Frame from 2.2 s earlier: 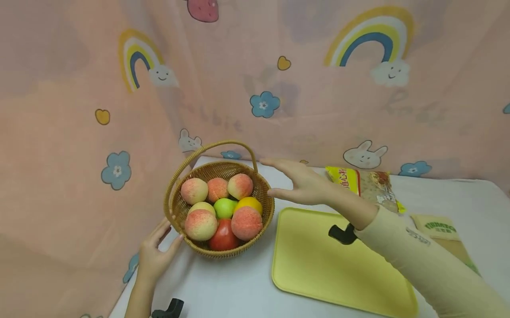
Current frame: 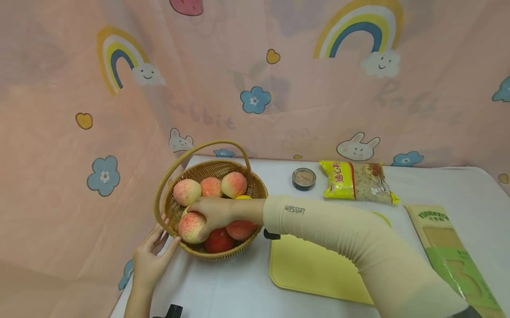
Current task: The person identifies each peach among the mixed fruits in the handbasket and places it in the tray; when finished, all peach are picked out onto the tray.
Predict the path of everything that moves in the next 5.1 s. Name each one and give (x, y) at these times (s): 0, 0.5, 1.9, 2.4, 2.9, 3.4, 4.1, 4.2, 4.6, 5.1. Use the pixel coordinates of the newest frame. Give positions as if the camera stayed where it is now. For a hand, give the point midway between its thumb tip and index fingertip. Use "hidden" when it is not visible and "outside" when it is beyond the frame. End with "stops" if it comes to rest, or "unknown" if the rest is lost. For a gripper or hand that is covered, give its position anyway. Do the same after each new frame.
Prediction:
pink and yellow peach: (193, 227) (194, 224) (294, 200) (300, 213) stops
right hand: (200, 225) (202, 223) (301, 199) (307, 212) (306, 214) (305, 208) (265, 193) (259, 195) (242, 212) (243, 222)

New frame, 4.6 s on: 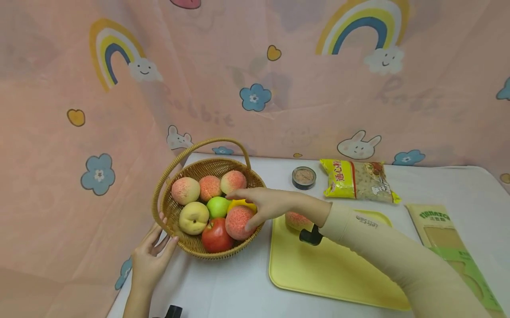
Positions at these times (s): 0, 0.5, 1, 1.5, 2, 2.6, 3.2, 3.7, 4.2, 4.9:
pink and yellow peach: (241, 223) (240, 223) (241, 215) (284, 202) (331, 202) (338, 218) (338, 221) stops
right hand: (242, 212) (243, 222) (245, 212) (288, 200) (337, 199) (343, 213) (343, 217) (344, 215) (324, 195) (257, 178)

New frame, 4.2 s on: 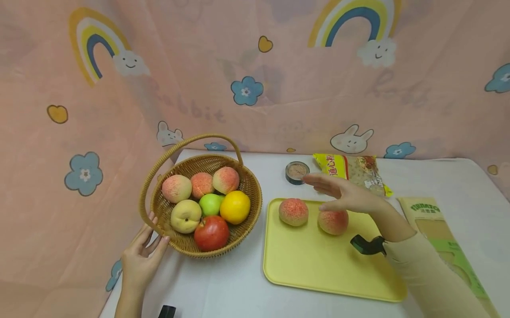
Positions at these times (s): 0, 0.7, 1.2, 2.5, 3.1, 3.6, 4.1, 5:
pink and yellow peach: (177, 189) (177, 189) (177, 189) (173, 190) (171, 185) (190, 190) (269, 192) (378, 216)
right hand: (317, 191) (250, 175) (204, 172) (180, 186) (178, 183) (200, 188) (277, 190) (380, 213)

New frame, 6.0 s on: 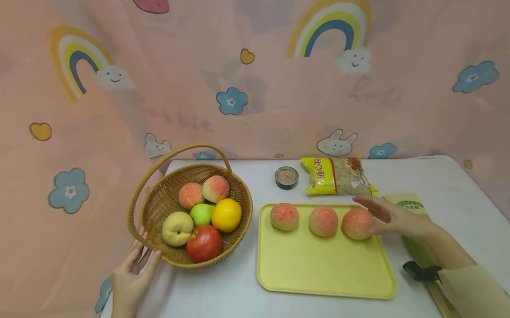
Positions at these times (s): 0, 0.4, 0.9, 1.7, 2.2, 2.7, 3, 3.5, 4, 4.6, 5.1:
right hand: (366, 211) (347, 198) (281, 187) (202, 178) (188, 184) (193, 183) (195, 185) (198, 188) (197, 192) (193, 191) (194, 190)

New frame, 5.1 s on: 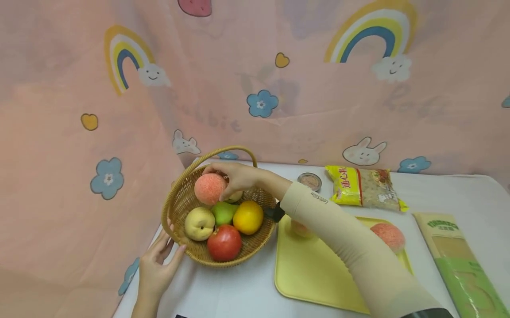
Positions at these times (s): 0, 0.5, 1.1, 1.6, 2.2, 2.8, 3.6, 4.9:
pink and yellow peach: (210, 188) (240, 196) (298, 225) (305, 263) (305, 273) stops
right hand: (220, 188) (249, 194) (305, 223) (313, 260) (312, 271) (316, 253) (241, 183) (232, 182)

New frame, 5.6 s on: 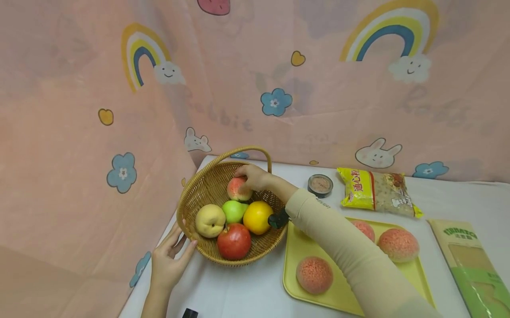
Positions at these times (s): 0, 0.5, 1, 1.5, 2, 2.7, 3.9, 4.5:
pink and yellow peach: (239, 189) (239, 189) (233, 189) (231, 186) (230, 182) (285, 203) (359, 277) (361, 287)
right hand: (244, 182) (243, 182) (239, 185) (238, 183) (237, 180) (292, 201) (367, 274) (368, 282)

